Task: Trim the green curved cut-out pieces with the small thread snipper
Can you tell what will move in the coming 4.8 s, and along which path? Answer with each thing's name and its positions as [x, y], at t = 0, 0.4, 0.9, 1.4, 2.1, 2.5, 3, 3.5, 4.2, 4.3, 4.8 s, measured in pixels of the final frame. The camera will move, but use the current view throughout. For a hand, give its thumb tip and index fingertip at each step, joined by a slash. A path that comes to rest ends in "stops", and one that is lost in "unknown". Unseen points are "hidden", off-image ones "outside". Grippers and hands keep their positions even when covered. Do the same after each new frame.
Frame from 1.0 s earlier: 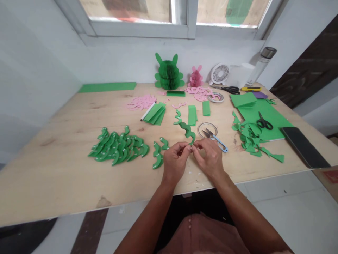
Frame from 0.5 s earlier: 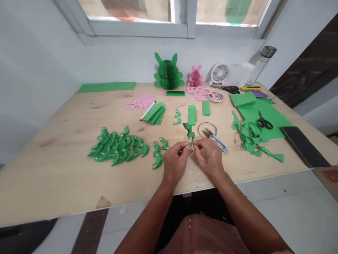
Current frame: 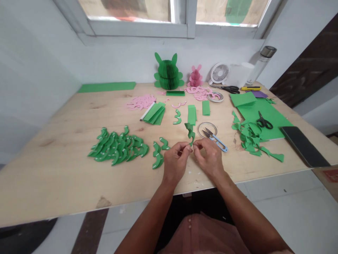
green wavy cut-out with white dots: [164, 145] [164, 145] [164, 145] [164, 145] [164, 145] [164, 145] [164, 145] [164, 145] [168, 147] [170, 146] [174, 135]
left hand: [189, 147]/[192, 149] [190, 148]/[192, 149] [189, 147]/[190, 147] [187, 146]/[187, 146] [191, 147]/[191, 147] [192, 148]/[191, 148] [193, 147]/[193, 146] [183, 146]/[184, 147] [169, 157]/[169, 157] [169, 157]/[170, 157] [181, 150]/[178, 147]
right hand: [196, 147]/[194, 149] [195, 147]/[194, 150] [197, 147]/[195, 150] [200, 146]/[198, 146] [197, 143]/[198, 147] [198, 143]/[198, 145] [199, 142]/[200, 145] [201, 139]/[203, 142] [200, 141]/[202, 145] stops

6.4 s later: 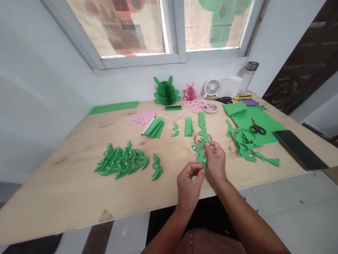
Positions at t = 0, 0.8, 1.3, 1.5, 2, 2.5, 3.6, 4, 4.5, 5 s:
plain green wavy paper cut-out: [203, 134] [191, 137] [190, 139] [189, 140] [188, 140] stops
green wavy cut-out with white dots: [200, 157] [184, 141] stops
left hand: [204, 170]/[203, 168] [183, 145]/[182, 148] stops
right hand: [205, 143]/[206, 147] [197, 146]/[197, 148] [194, 147]/[195, 152] [194, 148]/[193, 153] [193, 150]/[192, 153] [193, 150]/[192, 153] [192, 151]/[191, 155] stops

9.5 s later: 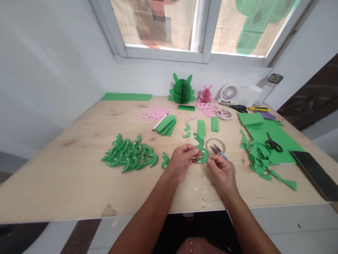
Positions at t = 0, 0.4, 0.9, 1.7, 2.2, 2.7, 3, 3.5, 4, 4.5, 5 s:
plain green wavy paper cut-out: [201, 147] [201, 148] [200, 147] [204, 149] [207, 151] [207, 151] [208, 151] [211, 158] [213, 161] [214, 165] [216, 168]
green wavy cut-out with white dots: [201, 147] [201, 148] [200, 147] [204, 149] [207, 151] [207, 151] [208, 151] [211, 158] [212, 161] [213, 165] [215, 168]
left hand: [200, 150]/[197, 151] [201, 150]/[197, 152] [200, 149]/[196, 150] [203, 152]/[200, 154] [206, 154]/[204, 157] [206, 155]/[204, 157] [206, 155]/[204, 157] [211, 160]/[208, 162] [214, 162]/[209, 164] [215, 166]/[211, 167] [217, 169]/[212, 170]
right hand: [206, 160]/[204, 160] [207, 160]/[204, 160] [207, 159]/[204, 159] [208, 158]/[208, 154] [209, 157]/[208, 157] [209, 157]/[209, 158] [209, 157]/[209, 159] [213, 155]/[212, 153] [215, 156]/[214, 156] [216, 155]/[215, 153] [217, 155]/[217, 156]

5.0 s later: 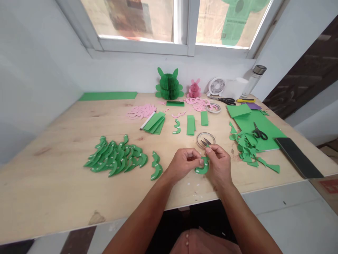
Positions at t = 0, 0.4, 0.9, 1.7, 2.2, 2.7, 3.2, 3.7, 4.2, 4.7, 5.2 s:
plain green wavy paper cut-out: [205, 162] [205, 162] [206, 163] [198, 149] [205, 145] [205, 144] [205, 143] [203, 140] [200, 139] [202, 138] [202, 138]
green wavy cut-out with white dots: [205, 162] [205, 162] [206, 163] [198, 149] [205, 145] [205, 144] [204, 143] [202, 140] [199, 139] [201, 138] [202, 138]
left hand: [207, 162]/[202, 163] [206, 163]/[202, 164] [206, 159]/[204, 163] [195, 148]/[195, 152] [201, 155]/[202, 154] [202, 158]/[201, 158] [200, 156]/[200, 157] [199, 152]/[198, 153] [197, 151]/[196, 152] [199, 151]/[197, 154] [199, 152]/[197, 149]
right hand: [206, 149]/[207, 149] [208, 148]/[206, 149] [209, 147]/[206, 149] [200, 151]/[200, 152] [207, 147]/[208, 148] [207, 147]/[208, 148] [207, 147]/[207, 147] [204, 148]/[203, 149] [203, 149]/[202, 150] [204, 148]/[203, 149] [204, 148]/[203, 154]

